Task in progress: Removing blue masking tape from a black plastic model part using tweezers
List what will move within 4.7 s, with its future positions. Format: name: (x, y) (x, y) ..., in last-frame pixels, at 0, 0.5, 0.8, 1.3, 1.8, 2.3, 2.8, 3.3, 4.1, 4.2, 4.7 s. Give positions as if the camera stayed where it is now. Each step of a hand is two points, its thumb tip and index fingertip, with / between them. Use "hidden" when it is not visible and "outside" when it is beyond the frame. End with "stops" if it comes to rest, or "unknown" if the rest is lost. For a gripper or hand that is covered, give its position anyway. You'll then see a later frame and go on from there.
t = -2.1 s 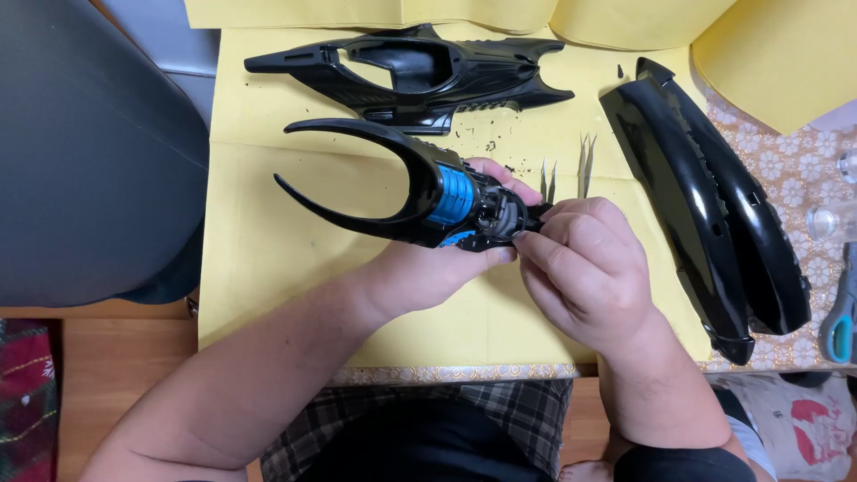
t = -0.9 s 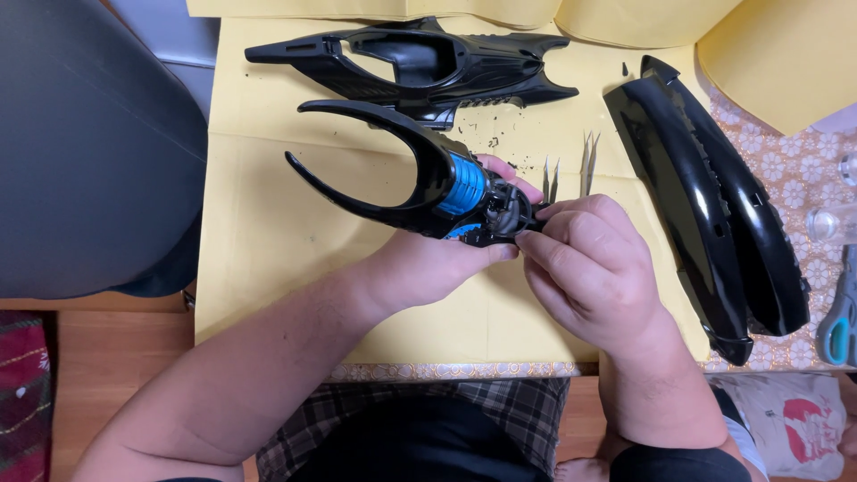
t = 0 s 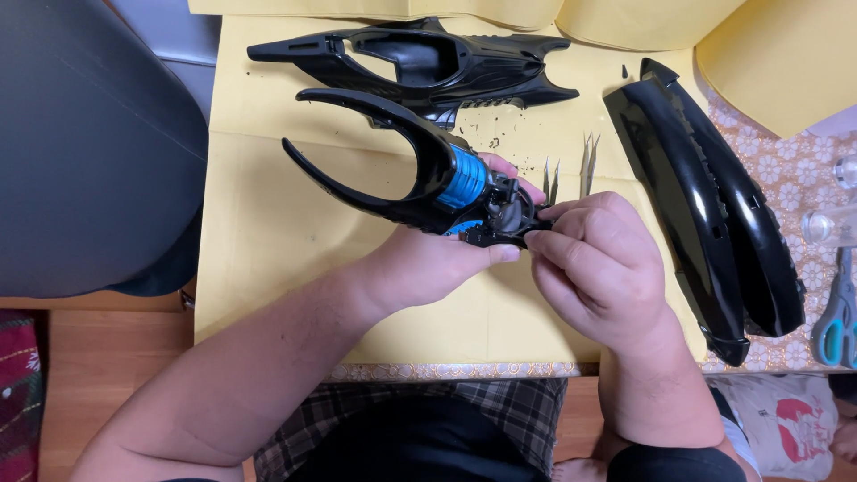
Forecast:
black forked model part with blue tape: (459, 194) (463, 195) (470, 156) (471, 129) (469, 130) (461, 138) (461, 138) (462, 139) (470, 130) (472, 128) (489, 120)
small dark-handled metal tweezers: (540, 228) (541, 229) (560, 243) (545, 216) (529, 221) (524, 226) (525, 225) (526, 225) (535, 215) (537, 214) (556, 214)
left hand: (517, 251)/(517, 185) (518, 251)/(516, 183) (515, 226)/(540, 182) (499, 211)/(498, 147) (483, 184)/(499, 160) (475, 192)/(490, 163) (483, 197)/(490, 169) (486, 190)/(489, 169) (492, 216)/(494, 165) (488, 203)/(493, 165) (493, 203)/(500, 164)
right hand: (535, 243)/(533, 238) (534, 248)/(531, 241) (541, 238)/(538, 227) (533, 205)/(529, 202) (517, 213)/(515, 209) (510, 217)/(508, 211) (510, 218)/(509, 212) (516, 218)/(514, 214) (523, 206)/(520, 205) (524, 206)/(521, 207) (546, 210)/(544, 209)

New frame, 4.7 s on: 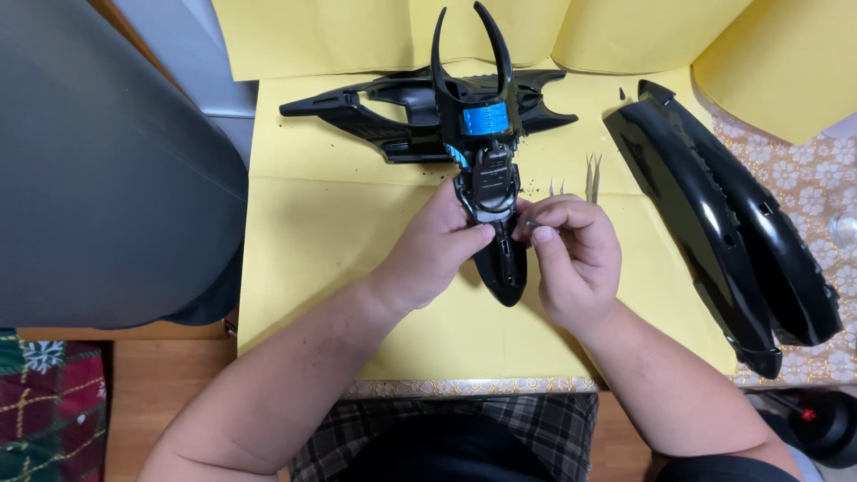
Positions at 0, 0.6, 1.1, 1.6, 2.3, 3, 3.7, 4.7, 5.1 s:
black forked model part with blue tape: (486, 150) (497, 188) (515, 210) (518, 212) (522, 207) stops
small dark-handled metal tweezers: (552, 230) (578, 229) (569, 248) (565, 245) (569, 232) (570, 229) (571, 226) (567, 234) (566, 235)
left hand: (496, 223)/(500, 187) (502, 237)/(501, 199) (515, 242)/(512, 207) (516, 241)/(512, 207) (517, 242)/(515, 214) stops
right hand: (543, 227)/(540, 226) (566, 225)/(573, 221) (549, 238)/(556, 236) (542, 231)/(549, 237) (540, 221)/(548, 232) (539, 223)/(547, 228) (542, 219)/(549, 223) (535, 228)/(541, 236) (534, 228)/(540, 234)

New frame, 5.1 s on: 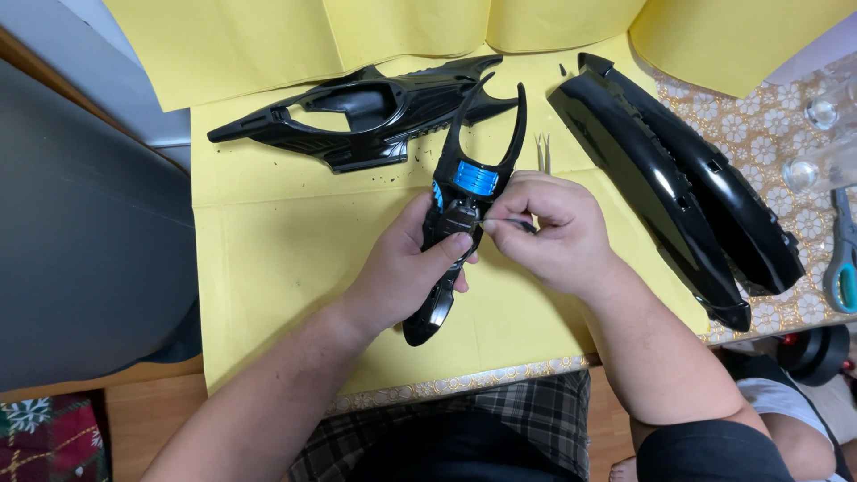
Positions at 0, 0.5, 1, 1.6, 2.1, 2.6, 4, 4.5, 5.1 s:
black forked model part with blue tape: (466, 199) (465, 200) (470, 206) (470, 209) (469, 210) (469, 208) (446, 202) (425, 222) (428, 242)
small dark-handled metal tweezers: (516, 224) (514, 229) (526, 228) (526, 229) (526, 235) (537, 224) (524, 225) (531, 247) (521, 251)
left hand: (468, 234)/(466, 215) (466, 235)/(464, 218) (469, 242)/(466, 218) (472, 241)/(467, 218) (469, 245)/(468, 213) (471, 242)/(464, 202) (446, 220)/(459, 187) (465, 243)/(429, 178) (477, 254)/(443, 195)
right hand: (484, 221)/(490, 227) (482, 222)/(488, 232) (492, 218)/(500, 228) (496, 217)/(500, 229) (494, 225)/(502, 233) (503, 220)/(510, 228) (498, 223)/(497, 224) (499, 243)/(509, 243) (490, 247)/(491, 245)

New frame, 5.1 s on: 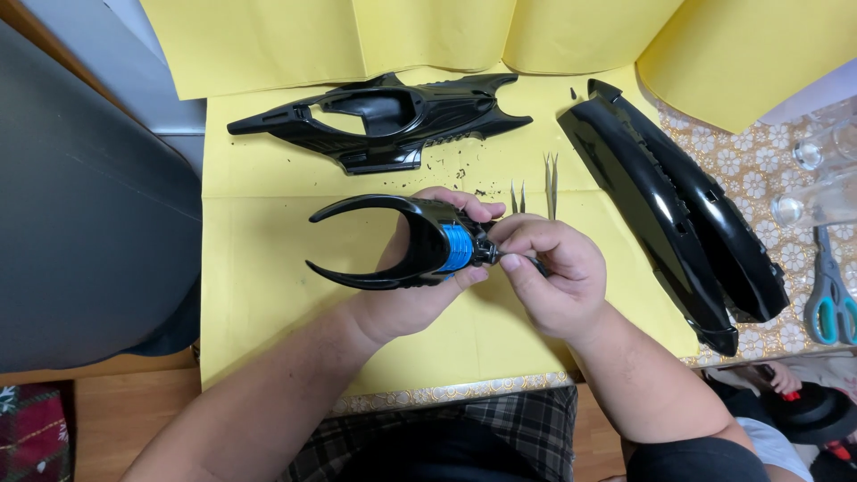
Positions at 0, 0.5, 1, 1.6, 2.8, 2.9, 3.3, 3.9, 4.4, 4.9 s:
black forked model part with blue tape: (442, 246) (443, 247) (441, 246) (439, 243) (455, 249) (460, 259) (459, 264) (464, 270) (462, 270) (460, 247)
small dark-handled metal tweezers: (533, 261) (526, 268) (531, 265) (530, 264) (555, 254) (549, 258) (544, 258) (543, 262) (540, 265) (556, 232)
left hand: (488, 261)/(461, 202) (487, 261)/(459, 204) (489, 262)/(461, 203) (486, 265)/(459, 204) (460, 267)/(454, 209) (462, 267)/(459, 198) (466, 266)/(462, 203) (460, 269)/(466, 206) (463, 269)/(466, 206) (469, 272)/(454, 187)
right hand: (502, 256)/(504, 253) (490, 261)/(495, 267) (494, 261)/(500, 262) (492, 258)/(497, 264) (524, 245)/(528, 255) (517, 249)/(521, 257) (512, 252)/(513, 260) (514, 254)/(516, 261) (515, 259)/(514, 267) (534, 226)/(532, 227)

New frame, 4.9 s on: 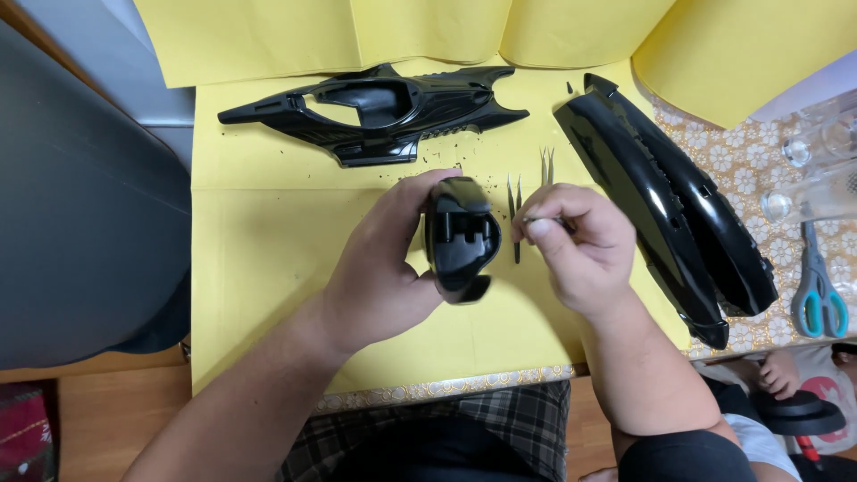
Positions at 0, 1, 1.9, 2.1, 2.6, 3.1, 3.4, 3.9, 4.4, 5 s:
black forked model part with blue tape: (462, 241) (433, 203) (437, 217) (434, 211) (451, 212) (443, 224) (444, 229) (445, 228) (445, 231) (452, 246)
small dark-handled metal tweezers: (558, 226) (537, 232) (515, 241) (518, 243) (517, 234) (517, 237) (523, 236) (518, 241) (528, 239) (535, 243)
left hand: (471, 267)/(457, 180) (465, 241)/(419, 167) (467, 247)/(414, 187) (467, 242)/(419, 181) (480, 251)/(431, 190) (485, 256)/(455, 214) (481, 265)/(438, 201) (474, 258)/(444, 198) (484, 265)/(447, 206) (489, 274)/(449, 212)
right hand: (536, 220)/(533, 221) (516, 228)/(516, 222) (497, 225)/(498, 230) (499, 227)/(498, 226) (494, 216)/(494, 220) (493, 223)/(492, 227) (496, 222)/(496, 231) (485, 225)/(484, 225) (495, 227)/(495, 230) (502, 231)/(505, 230)

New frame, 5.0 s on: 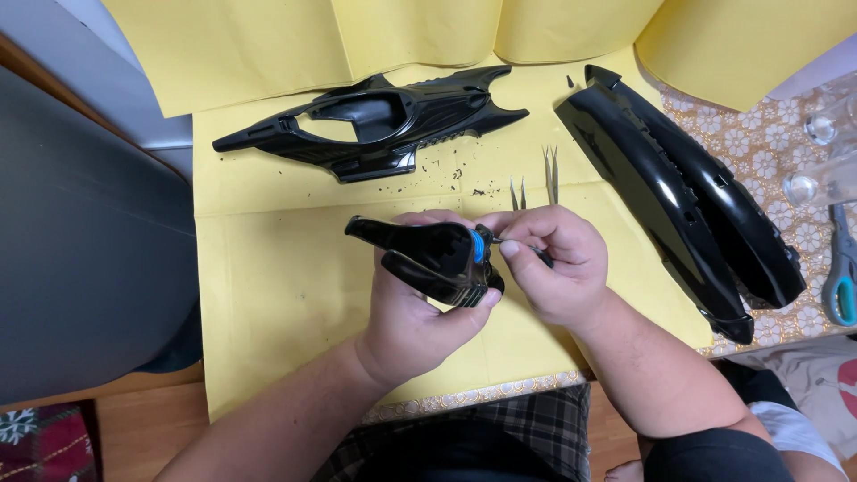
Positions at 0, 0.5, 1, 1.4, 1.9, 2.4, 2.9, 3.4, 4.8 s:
black forked model part with blue tape: (450, 261) (452, 261) (446, 259) (445, 234) stops
small dark-handled metal tweezers: (537, 252) (536, 253) (532, 256) (534, 232) (531, 236) (525, 237) (526, 240) (514, 246) (519, 256)
left hand: (490, 287)/(443, 228) (486, 287)/(438, 227) (482, 284)/(440, 224) (473, 273)/(437, 209) (481, 270)/(439, 204) (482, 277)/(448, 212) (478, 272)/(447, 175) (465, 260)/(447, 171) (457, 265)/(450, 170)
right hand: (502, 241)/(505, 239) (501, 244)/(501, 241) (492, 246)/(492, 245) (506, 228)/(509, 224) (498, 230)/(500, 233) (490, 233)/(496, 241) (495, 238)/(500, 241) (487, 249)/(486, 253) (494, 252)/(491, 256)

